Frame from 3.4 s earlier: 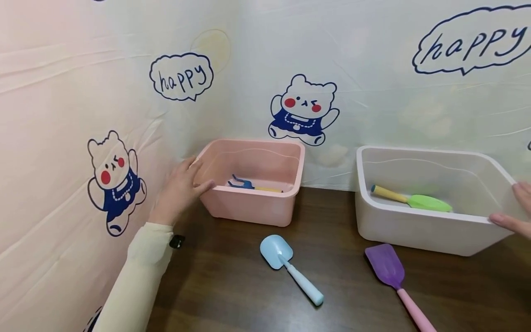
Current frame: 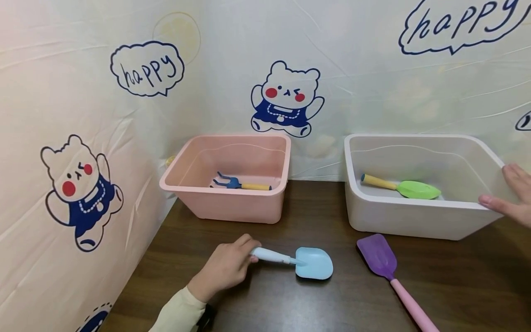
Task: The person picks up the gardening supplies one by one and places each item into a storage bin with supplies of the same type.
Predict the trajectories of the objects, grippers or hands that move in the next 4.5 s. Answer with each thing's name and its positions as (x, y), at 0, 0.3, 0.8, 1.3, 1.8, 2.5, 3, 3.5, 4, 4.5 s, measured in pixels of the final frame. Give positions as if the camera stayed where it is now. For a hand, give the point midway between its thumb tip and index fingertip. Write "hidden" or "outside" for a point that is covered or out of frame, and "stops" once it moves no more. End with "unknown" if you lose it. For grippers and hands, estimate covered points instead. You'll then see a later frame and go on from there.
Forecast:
light blue toy shovel: (293, 261) (299, 257) (306, 249) (306, 235) (313, 224) (318, 204) (324, 199) (326, 196) (328, 196) (332, 190)
left hand: (252, 255) (256, 250) (261, 244) (259, 233) (265, 223) (269, 206) (274, 202) (277, 199) (282, 196) (285, 192)

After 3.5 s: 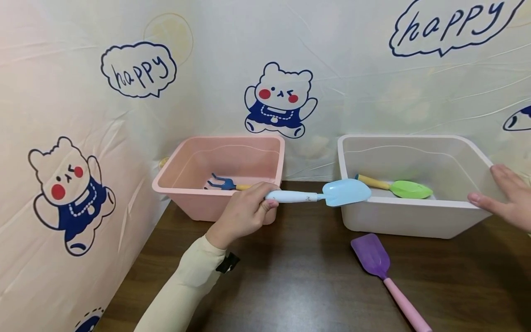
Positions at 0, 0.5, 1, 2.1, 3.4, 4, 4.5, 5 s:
light blue toy shovel: (319, 196) (322, 196) (326, 191) (365, 184) (400, 169) (413, 166) (413, 166) (415, 179)
left hand: (271, 200) (275, 197) (278, 193) (318, 183) (358, 167) (371, 163) (373, 164) (384, 158)

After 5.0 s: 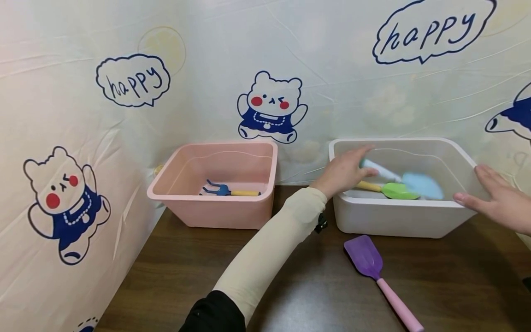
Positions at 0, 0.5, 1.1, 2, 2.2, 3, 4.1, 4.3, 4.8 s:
light blue toy shovel: (402, 180) (376, 186) (349, 192) stops
purple shovel with pink handle: (379, 279) (379, 279) (378, 280) (367, 277) (367, 277) (366, 274) (357, 269) (354, 268) (352, 268)
left hand: (372, 161) (375, 178) (396, 322) (327, 290) (320, 281) (323, 269) (320, 258) (318, 257) (316, 255)

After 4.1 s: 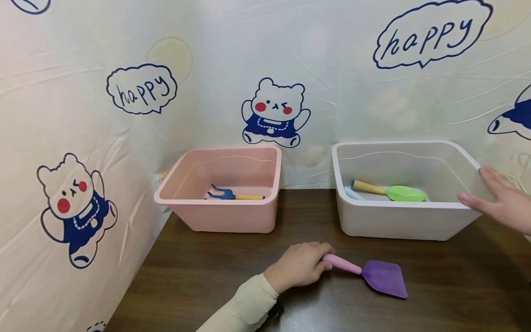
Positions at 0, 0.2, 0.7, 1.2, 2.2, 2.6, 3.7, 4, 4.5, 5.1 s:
purple shovel with pink handle: (363, 271) (360, 270) (358, 271) (359, 270) (363, 271) (365, 268) (370, 262) stops

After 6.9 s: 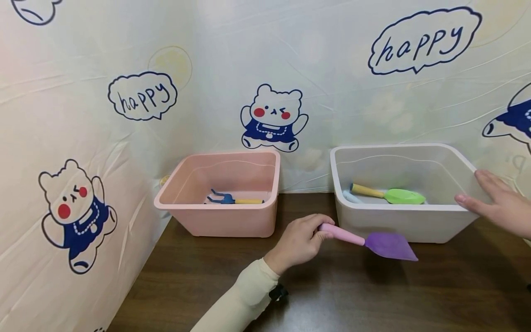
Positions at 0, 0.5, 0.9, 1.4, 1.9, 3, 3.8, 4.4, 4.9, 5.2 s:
purple shovel with pink handle: (366, 242) (369, 235) (369, 231) (370, 224) (371, 220) (376, 221) (367, 187) (373, 177) (379, 168) (386, 162)
left hand: (327, 231) (328, 223) (329, 219) (329, 213) (329, 208) (332, 206) (324, 181) (330, 169) (337, 162) (345, 156)

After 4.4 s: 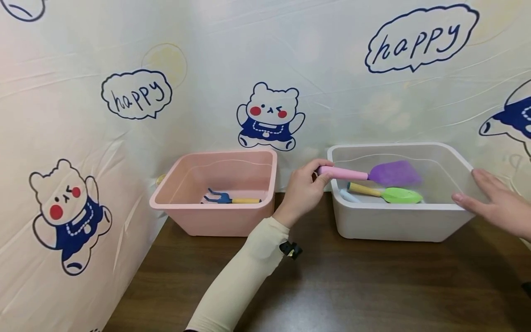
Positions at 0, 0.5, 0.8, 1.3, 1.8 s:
purple shovel with pink handle: (369, 176) (376, 167) (383, 161) (390, 163) hidden
left hand: (326, 169) (334, 161) (341, 155) (354, 156) unknown

